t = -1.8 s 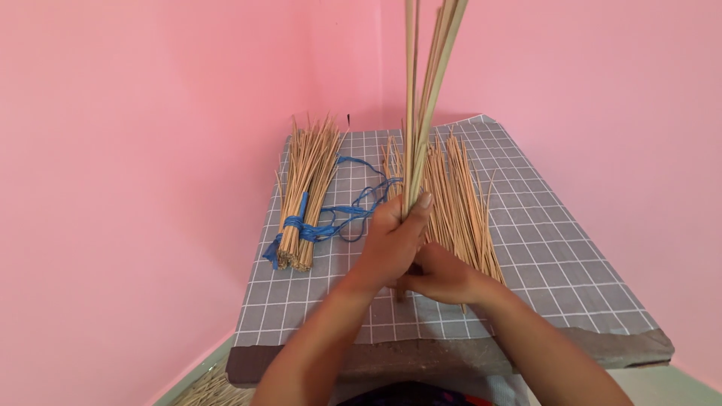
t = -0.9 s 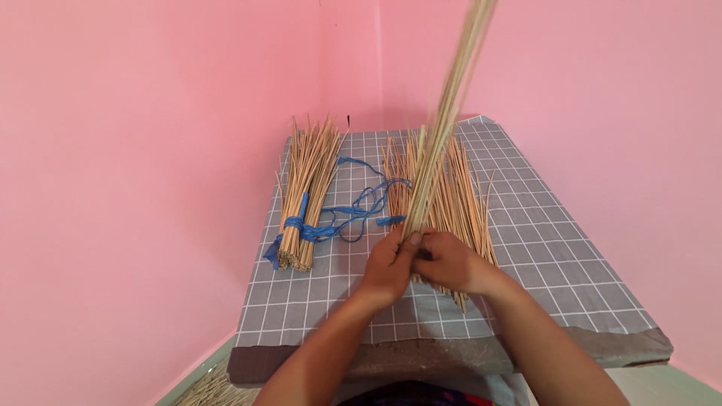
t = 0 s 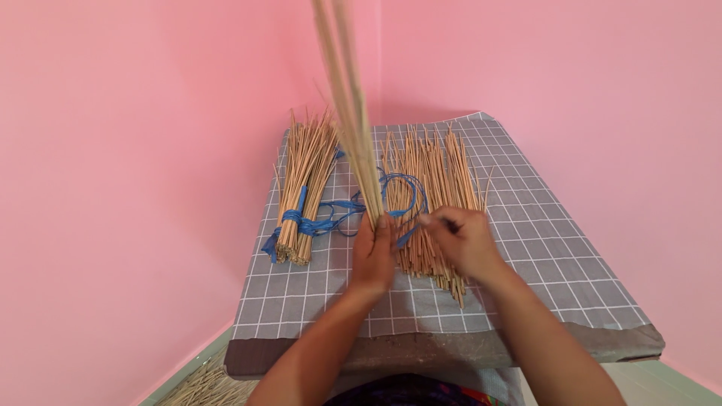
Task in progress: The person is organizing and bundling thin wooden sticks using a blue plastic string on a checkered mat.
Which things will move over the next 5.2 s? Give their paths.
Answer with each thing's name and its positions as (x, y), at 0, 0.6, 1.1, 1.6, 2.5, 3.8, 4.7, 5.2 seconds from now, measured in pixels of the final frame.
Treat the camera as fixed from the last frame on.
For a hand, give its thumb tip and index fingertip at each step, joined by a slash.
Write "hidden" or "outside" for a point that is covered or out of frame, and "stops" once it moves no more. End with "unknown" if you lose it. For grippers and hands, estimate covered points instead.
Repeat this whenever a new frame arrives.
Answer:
bundle of thin wooden sticks: (360, 147) (405, 139) (371, 138) (380, 139) (425, 146) (398, 143) (418, 155) (415, 156)
small bunch of thin wooden sticks: (469, 203) (469, 203) (466, 212) (471, 212) (478, 198) (429, 177) (425, 174) (432, 176)
left hand: (381, 218)/(394, 232) (393, 224)/(389, 248) (389, 221)/(391, 248) (407, 228)/(403, 246) (419, 241)/(417, 253) (421, 236)/(420, 236) (426, 240)/(427, 243) (423, 241)/(424, 239)
right hand: (420, 224)/(423, 240) (484, 196)/(496, 194) (463, 227)/(470, 200) (467, 228)/(474, 200) (485, 206)/(503, 179) (440, 196)/(441, 170) (414, 208)/(409, 198) (425, 200)/(421, 194)

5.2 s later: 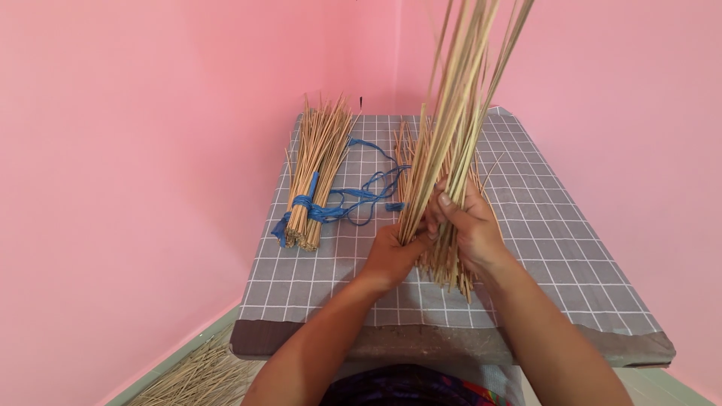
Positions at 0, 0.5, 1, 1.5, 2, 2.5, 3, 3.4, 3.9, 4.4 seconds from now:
bundle of thin wooden sticks: (434, 147) (366, 134) (381, 134) (455, 146) (447, 146) (416, 145) (399, 140) (393, 139) (393, 136) (383, 138)
small bunch of thin wooden sticks: (463, 164) (472, 157) (458, 162) (477, 168) (485, 166) (458, 163) (452, 157) (455, 157) (464, 157) (454, 157)
left hand: (437, 233)/(438, 231) (403, 209)/(410, 211) (415, 216)/(417, 215) (442, 238)/(441, 231) (445, 241)/(444, 226) (431, 226)/(433, 226) (423, 220)/(424, 216) (418, 215)/(422, 219) (405, 204)/(411, 215) (405, 197)/(411, 210)
right hand: (442, 192)/(438, 185) (431, 206)/(425, 226) (426, 210)/(413, 232) (451, 187)/(436, 220) (462, 183)/(444, 199) (432, 203)/(426, 199) (426, 202)/(419, 203) (418, 201)/(413, 207) (424, 199)/(417, 202) (421, 195)/(412, 197)

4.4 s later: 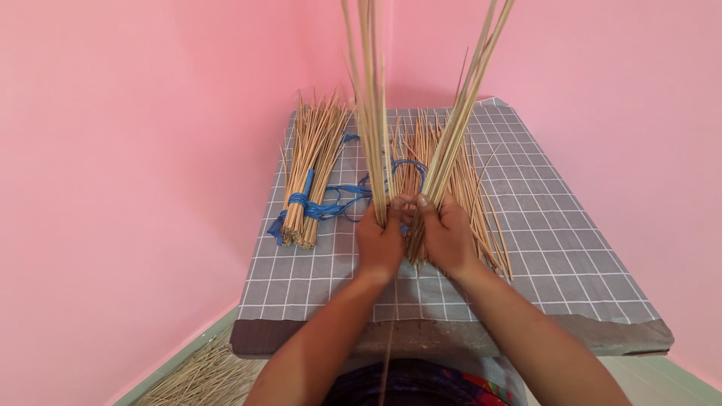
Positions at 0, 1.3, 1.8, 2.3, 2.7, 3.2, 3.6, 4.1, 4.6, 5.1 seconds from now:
bundle of thin wooden sticks: (375, 135) (417, 140) (423, 139) (322, 133) (335, 140) (378, 137) (416, 142) (386, 138) (368, 139) (391, 137)
small bunch of thin wooden sticks: (447, 152) (462, 151) (453, 156) (459, 156) (421, 156) (451, 151) (462, 151) (454, 152) (460, 152) (461, 154)
left hand: (399, 194)/(405, 207) (424, 214)/(429, 221) (430, 224)/(429, 231) (374, 195)/(387, 206) (381, 197)/(395, 210) (418, 213)/(415, 217) (434, 228)/(430, 221) (408, 207)/(412, 207) (398, 205)/(405, 203) (411, 206)/(419, 220)
right hand: (414, 192)/(406, 194) (426, 193)/(429, 186) (415, 208)/(415, 205) (430, 202)/(421, 196) (420, 220)/(406, 219) (444, 186)/(424, 190) (448, 183)/(430, 189) (439, 187)/(425, 196) stops

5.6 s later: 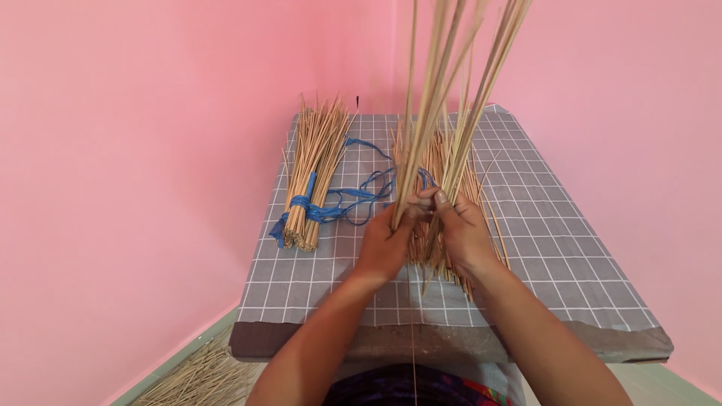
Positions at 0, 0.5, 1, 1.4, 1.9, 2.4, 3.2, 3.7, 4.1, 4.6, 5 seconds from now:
bundle of thin wooden sticks: (417, 141) (413, 139) (396, 140) (344, 140) (370, 137) (401, 140) (377, 141) (417, 141) (469, 145) (450, 147) (405, 140)
left hand: (415, 207)/(423, 225) (425, 222)/(427, 224) (423, 213)/(420, 212) (390, 200)/(401, 212) (390, 206)/(396, 218) (426, 221)/(419, 218) (398, 214)/(406, 215) (416, 213)/(422, 225) (420, 223)/(424, 220) (402, 219)/(408, 208) (412, 214)/(402, 218)
right hand: (440, 191)/(421, 193) (444, 192)/(424, 185) (423, 197)/(410, 196) (423, 194)/(410, 199) (429, 194)/(417, 200) (420, 199)/(409, 202) (427, 198)/(415, 201) (427, 198)/(414, 202) (425, 203)/(415, 207) (432, 197)/(416, 203) (437, 196)/(421, 199)

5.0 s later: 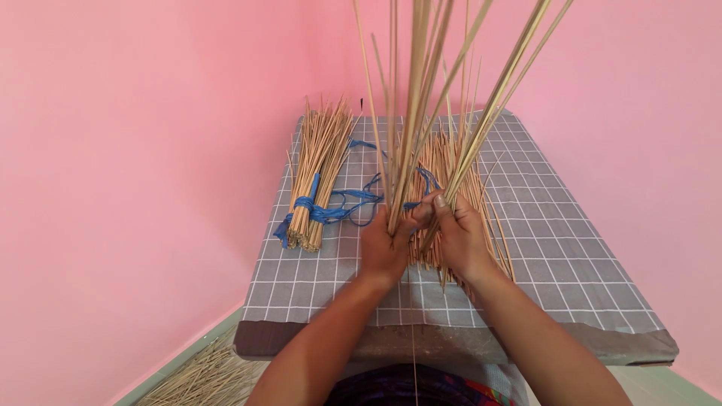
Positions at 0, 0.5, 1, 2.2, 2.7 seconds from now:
bundle of thin wooden sticks: (408, 141) (389, 141) (398, 135) (422, 141) (417, 142)
left hand: (416, 215)/(405, 219) (399, 210)/(401, 209) (400, 214)/(400, 203) (433, 220)/(427, 215) (410, 211)/(412, 208)

